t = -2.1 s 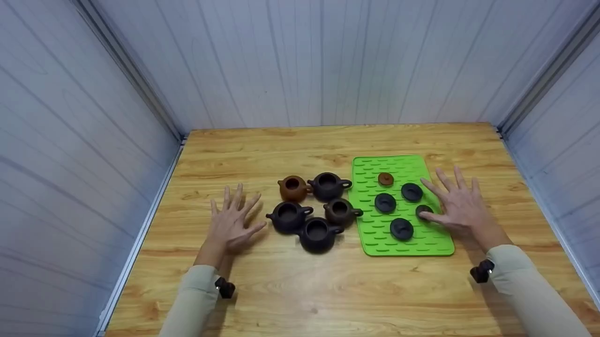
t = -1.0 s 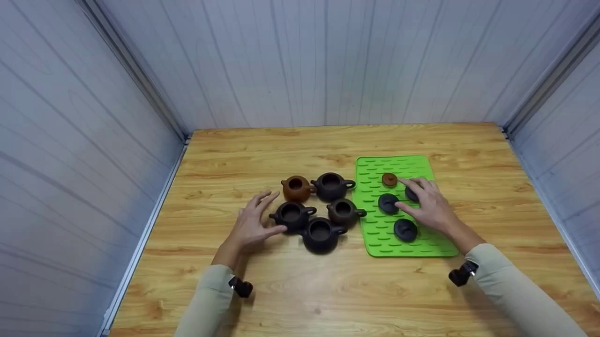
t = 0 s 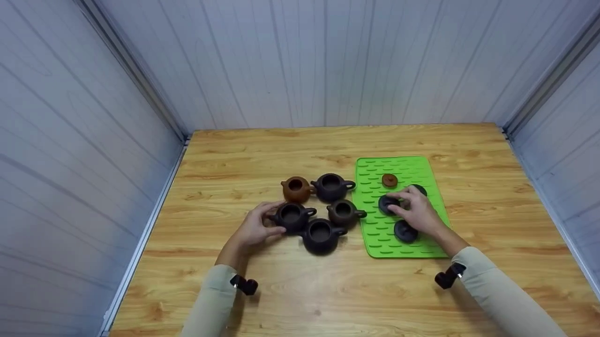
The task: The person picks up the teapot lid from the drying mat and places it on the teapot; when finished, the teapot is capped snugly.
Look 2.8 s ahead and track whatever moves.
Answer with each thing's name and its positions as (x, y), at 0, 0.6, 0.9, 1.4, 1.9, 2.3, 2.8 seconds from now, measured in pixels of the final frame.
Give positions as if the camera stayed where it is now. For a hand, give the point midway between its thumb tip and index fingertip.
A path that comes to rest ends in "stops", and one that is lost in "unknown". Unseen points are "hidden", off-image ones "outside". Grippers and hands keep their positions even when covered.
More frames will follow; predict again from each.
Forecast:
black teapot lid: (388, 204) (388, 205) (388, 205) (388, 205) (388, 203) (383, 199) (369, 196)
right hand: (385, 200) (384, 200) (384, 200) (385, 200) (385, 199) (379, 197) (366, 193)

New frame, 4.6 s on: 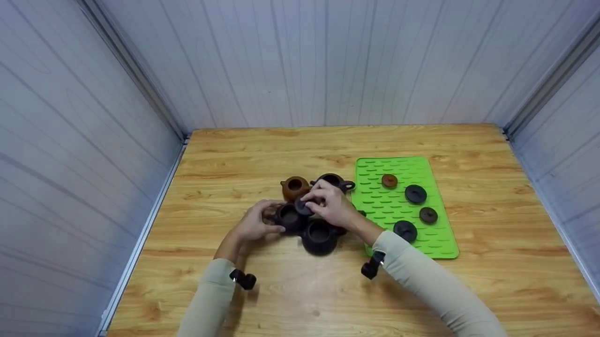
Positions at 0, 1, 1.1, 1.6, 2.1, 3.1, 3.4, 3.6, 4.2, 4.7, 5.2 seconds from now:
black teapot lid: (305, 205) (290, 211) stops
left hand: (282, 214) (282, 214) (281, 214) (282, 214) (282, 214) (281, 213) (278, 211) (277, 202) (285, 185) (288, 184) (290, 185)
right hand: (300, 202) (285, 207) (285, 208) (285, 207) (285, 209) (287, 210) (289, 211) (290, 212) (292, 215) (300, 216) (314, 211)

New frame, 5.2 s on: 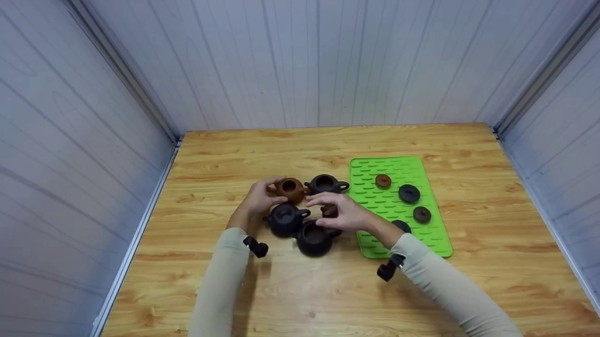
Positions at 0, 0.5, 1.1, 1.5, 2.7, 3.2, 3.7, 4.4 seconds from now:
right hand: (309, 212) (329, 202) (349, 188) (364, 176) (380, 174) (380, 176) (380, 176) (379, 170)

